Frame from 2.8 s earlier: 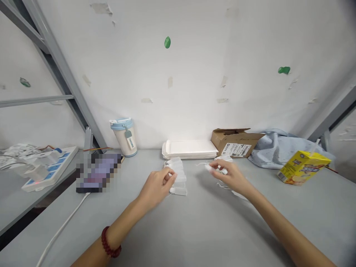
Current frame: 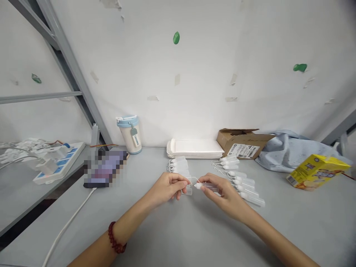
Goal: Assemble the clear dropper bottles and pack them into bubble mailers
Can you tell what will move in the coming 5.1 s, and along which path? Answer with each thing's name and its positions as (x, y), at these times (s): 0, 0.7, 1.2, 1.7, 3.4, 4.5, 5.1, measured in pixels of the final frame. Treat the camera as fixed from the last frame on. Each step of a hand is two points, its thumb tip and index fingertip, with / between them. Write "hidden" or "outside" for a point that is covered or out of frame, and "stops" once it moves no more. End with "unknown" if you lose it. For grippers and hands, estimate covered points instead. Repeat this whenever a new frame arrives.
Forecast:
clear dropper bottle with white cap: (206, 188) (206, 192) (206, 189) (188, 184) stops
clear dropper bottle with white cap: (238, 174) (238, 174) (238, 174) (238, 174) hidden (211, 183) (208, 189)
left hand: (188, 183)/(191, 189) (193, 189)/(190, 197) (192, 187)/(190, 191) (178, 184)/(175, 190) (181, 176)/(169, 184) (192, 185)/(193, 192) (191, 182)/(195, 187)
right hand: (202, 186)/(197, 187) (200, 191)/(195, 190) (201, 189)/(197, 187) (210, 176)/(211, 179) unknown

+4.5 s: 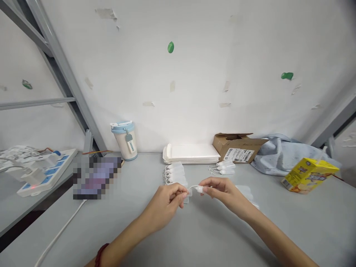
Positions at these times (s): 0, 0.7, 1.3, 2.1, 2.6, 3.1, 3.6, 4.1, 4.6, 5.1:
clear dropper bottle with white cap: (207, 191) (204, 197) (200, 197) (202, 197) (204, 201) (202, 201) (203, 200) (201, 205) (177, 172) (178, 173)
left hand: (188, 193)/(190, 199) (188, 189)/(192, 194) (187, 189)/(188, 196) (191, 196)/(192, 198) (191, 196)/(190, 204) (194, 203)/(192, 207) (191, 196)/(190, 204) (189, 205)/(187, 215) (169, 175)/(168, 180) (168, 175)/(168, 173)
right hand: (203, 187)/(200, 192) (199, 195)/(196, 198) (197, 194)/(193, 199) (197, 196)/(193, 201) (196, 197)/(194, 203) (196, 197)/(193, 203) (196, 196)/(193, 202) (194, 203)/(192, 207) (216, 174)/(213, 173) (240, 183)/(230, 180)

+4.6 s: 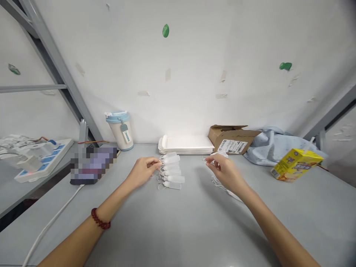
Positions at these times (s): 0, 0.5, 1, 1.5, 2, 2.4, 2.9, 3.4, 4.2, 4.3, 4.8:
clear dropper bottle with white cap: (233, 182) (233, 182) (233, 182) (232, 179) (209, 168) (191, 175) (193, 174) (192, 176) stops
left hand: (164, 163)/(162, 168) (163, 164)/(163, 162) (158, 160)/(159, 159) (159, 160)/(161, 158) (170, 168)/(172, 167) (178, 173)/(174, 185) (174, 167)/(175, 177) (175, 171)/(179, 178) stops
right hand: (209, 163)/(206, 162) (232, 172)/(222, 169) (238, 175)/(229, 171) (231, 174)/(227, 172) (209, 172)/(206, 169) (194, 180)/(190, 176) (195, 176)/(191, 175) (193, 179)/(189, 178) (192, 180)/(188, 180) stops

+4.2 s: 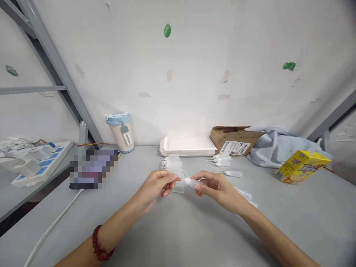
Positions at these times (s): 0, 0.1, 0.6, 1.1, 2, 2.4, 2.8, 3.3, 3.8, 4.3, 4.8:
clear dropper bottle with white cap: (195, 183) (195, 182) (195, 183) (195, 183) (195, 182) (195, 183) (195, 183) (194, 183) (189, 180) (176, 170) (177, 169)
clear dropper bottle with white cap: (234, 174) (234, 174) (234, 174) (234, 174) (234, 174) (234, 174) (234, 174) (234, 174) (234, 174) (234, 174) (229, 167)
left hand: (177, 173)/(181, 183) (177, 174)/(181, 183) (178, 175)/(181, 184) (180, 181)/(178, 193) (181, 179)/(179, 189) (182, 180)/(178, 191) (184, 182)/(181, 192) (184, 182)/(183, 189) (177, 179)/(178, 184) (167, 169)/(168, 172) (163, 165)/(165, 165)
right hand: (195, 185)/(191, 184) (196, 185)/(191, 184) (195, 184)/(190, 184) (196, 184)/(187, 181) (199, 184)/(189, 180) (201, 186)/(188, 181) (199, 185)/(189, 179) (196, 184)/(189, 179) (201, 178)/(196, 172) (234, 175)/(235, 174) (229, 169)/(230, 172)

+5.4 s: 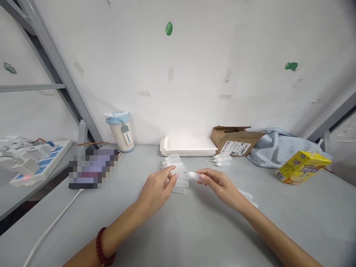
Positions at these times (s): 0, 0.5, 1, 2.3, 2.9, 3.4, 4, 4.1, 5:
clear dropper bottle with white cap: (197, 177) (196, 179) (197, 180) (197, 184) (197, 186) (200, 180) (198, 183) stops
left hand: (176, 175)/(178, 170) (181, 178)/(184, 184) (182, 177)/(182, 187) (183, 182)/(182, 192) (184, 188)/(186, 197) (185, 184)/(186, 183) (184, 183)/(183, 195) stops
right hand: (201, 174)/(194, 177) (201, 176)/(192, 177) (200, 176)/(192, 180) (198, 179)/(196, 188) (198, 182)/(192, 187) (202, 178)/(197, 180) (200, 182)/(195, 180) (200, 181)/(195, 180) (201, 178)/(196, 186)

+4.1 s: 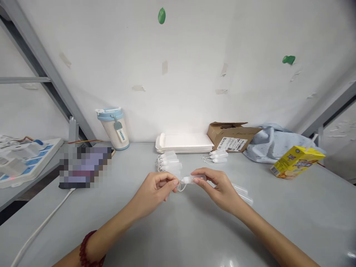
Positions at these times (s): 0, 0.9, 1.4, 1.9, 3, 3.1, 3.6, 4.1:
clear dropper bottle with white cap: (192, 179) (192, 181) (175, 161) (174, 173) stops
clear dropper bottle with white cap: (239, 189) (239, 189) (239, 189) (239, 189) (225, 183) (223, 180) (209, 171) (200, 180)
left hand: (178, 180)/(178, 191) (180, 182)/(179, 193) (165, 164)/(163, 174) (165, 169)/(161, 178) (176, 200)/(180, 189) (176, 198)/(180, 188) (179, 193)/(179, 185) (175, 181)/(176, 175)
right hand: (195, 178)/(190, 178) (195, 176)/(191, 184) (204, 166)/(200, 168) (224, 180)/(226, 175) (224, 186)/(221, 181) (223, 183)/(219, 179) (206, 173)/(202, 169) (194, 180)/(191, 179)

